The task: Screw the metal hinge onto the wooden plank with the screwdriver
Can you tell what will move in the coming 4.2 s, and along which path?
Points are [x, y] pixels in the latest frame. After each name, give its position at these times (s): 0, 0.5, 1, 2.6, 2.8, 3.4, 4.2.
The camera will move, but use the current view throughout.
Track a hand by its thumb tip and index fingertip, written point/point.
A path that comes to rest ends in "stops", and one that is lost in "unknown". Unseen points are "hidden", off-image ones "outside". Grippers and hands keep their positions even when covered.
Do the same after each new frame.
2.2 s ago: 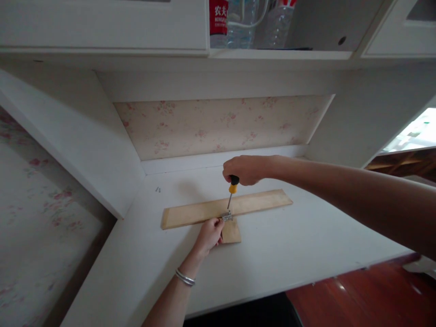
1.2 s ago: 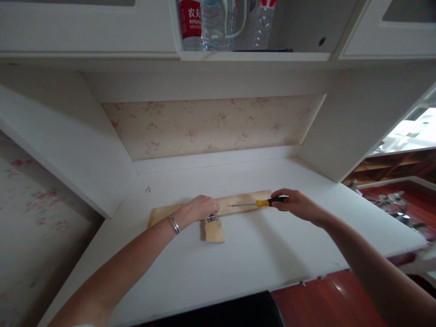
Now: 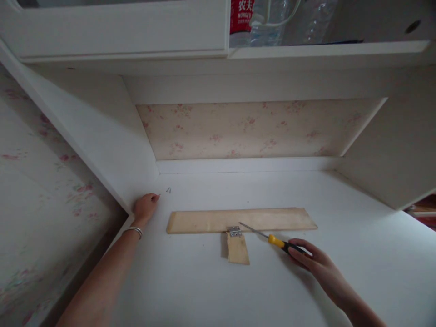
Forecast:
yellow and black screwdriver: [275, 241] [272, 238] [278, 230] [252, 225] [255, 229] [256, 244] [255, 252]
left hand: [158, 197]/[157, 198] [165, 190]/[165, 192] [223, 239]/[224, 245] [233, 236]/[233, 245] [232, 236]/[232, 245] [229, 236]/[229, 246] [229, 237]/[228, 249]
right hand: [292, 249]/[288, 243] [287, 248]/[284, 241] [299, 226]/[294, 223] [257, 216]/[260, 210] [263, 224]/[266, 217] [269, 256]/[273, 239] [268, 267]/[276, 250]

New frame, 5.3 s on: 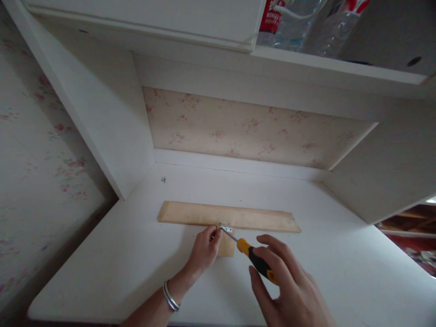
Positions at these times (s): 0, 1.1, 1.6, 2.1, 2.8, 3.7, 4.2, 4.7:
yellow and black screwdriver: [245, 248] [241, 226] [235, 208] [231, 204] [232, 203] [238, 203] [234, 201] [233, 201]
right hand: [255, 268]/[254, 249] [246, 220]/[251, 213] [230, 190]/[246, 192] [237, 199]/[233, 188] [239, 201]/[230, 187] [230, 190]/[247, 193] [228, 181]/[243, 189] [234, 197]/[227, 183]

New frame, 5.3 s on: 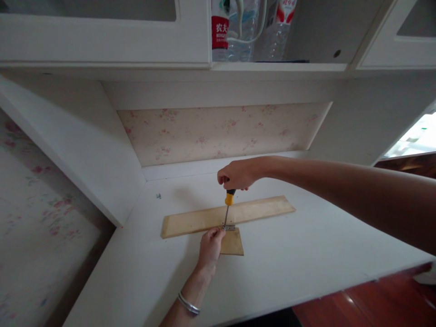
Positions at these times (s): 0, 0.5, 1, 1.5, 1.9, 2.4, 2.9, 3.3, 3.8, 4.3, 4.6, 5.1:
right hand: [228, 189]/[223, 187] [228, 194]/[217, 181] [224, 192]/[219, 180] [228, 186]/[225, 185] [232, 192]/[224, 188] [225, 193]/[222, 182] [225, 186]/[226, 186] [226, 188]/[222, 185] [230, 193]/[219, 185] [235, 193]/[217, 180] [231, 191]/[221, 185] [225, 190]/[225, 184]

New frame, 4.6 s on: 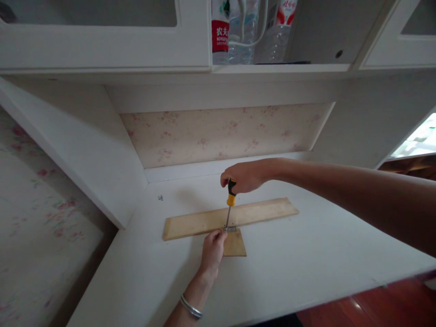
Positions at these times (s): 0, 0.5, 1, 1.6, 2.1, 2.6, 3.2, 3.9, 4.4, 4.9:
right hand: [232, 193]/[223, 187] [226, 193]/[226, 186] [229, 192]/[227, 189] [223, 196]/[226, 186] [227, 189]/[225, 186] [234, 195]/[220, 186] [231, 191]/[233, 187] [232, 190]/[230, 186] [236, 192]/[225, 185] [240, 196]/[225, 184]

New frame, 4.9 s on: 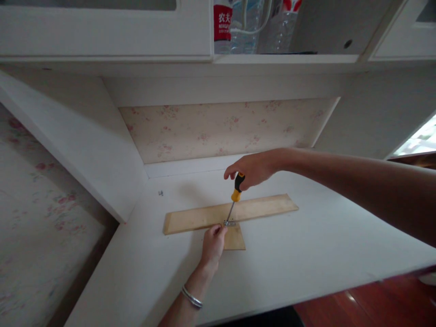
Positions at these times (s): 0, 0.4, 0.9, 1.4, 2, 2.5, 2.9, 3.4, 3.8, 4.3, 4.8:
yellow and black screwdriver: [236, 194] [233, 195] [235, 195] [236, 195] [232, 193] [236, 194] [239, 194] [251, 206] [258, 222] [259, 226] [260, 230]
small wooden piece with metal hinge: [234, 236] [233, 237] [233, 236] [233, 237] [231, 236] [231, 235] [230, 234] [220, 227] stops
left hand: [226, 228]/[223, 237] [226, 227]/[223, 238] [226, 227]/[224, 237] [224, 227]/[223, 236] [223, 227]/[223, 236] [223, 227]/[222, 236] [222, 226]/[220, 235] [213, 221]/[215, 228] [214, 221]/[217, 227] stops
right hand: [240, 192]/[225, 180] [239, 191]/[230, 183] [230, 185]/[232, 182] [234, 188]/[231, 184] [237, 190]/[227, 179] [236, 183]/[236, 183] [257, 186]/[244, 188] [263, 201]/[259, 195] [266, 212]/[265, 224] [268, 234]/[263, 225] [266, 233]/[271, 242]

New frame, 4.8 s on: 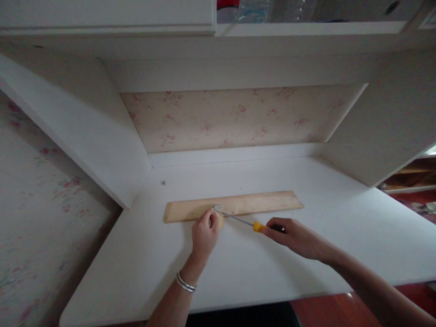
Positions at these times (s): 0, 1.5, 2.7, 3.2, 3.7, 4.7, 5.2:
yellow and black screwdriver: [258, 227] [267, 235] [249, 250] [260, 239] [260, 236] [262, 236] hidden
long wooden plank: [233, 205] [233, 205] [233, 205] [233, 205] [233, 205] [217, 179] [197, 167]
small wooden piece with metal hinge: [219, 218] [233, 243] stops
left hand: [214, 215]/[217, 219] [230, 229]/[229, 240] [198, 202]/[201, 207] [160, 187]/[155, 191] [160, 184]/[158, 188] [190, 184]/[198, 172] [174, 175]/[180, 165]
right hand: [264, 230]/[269, 239] [268, 244]/[265, 238] [248, 260]/[246, 250] [257, 250]/[255, 243] [257, 245]/[256, 240] [260, 242]/[257, 239] unknown

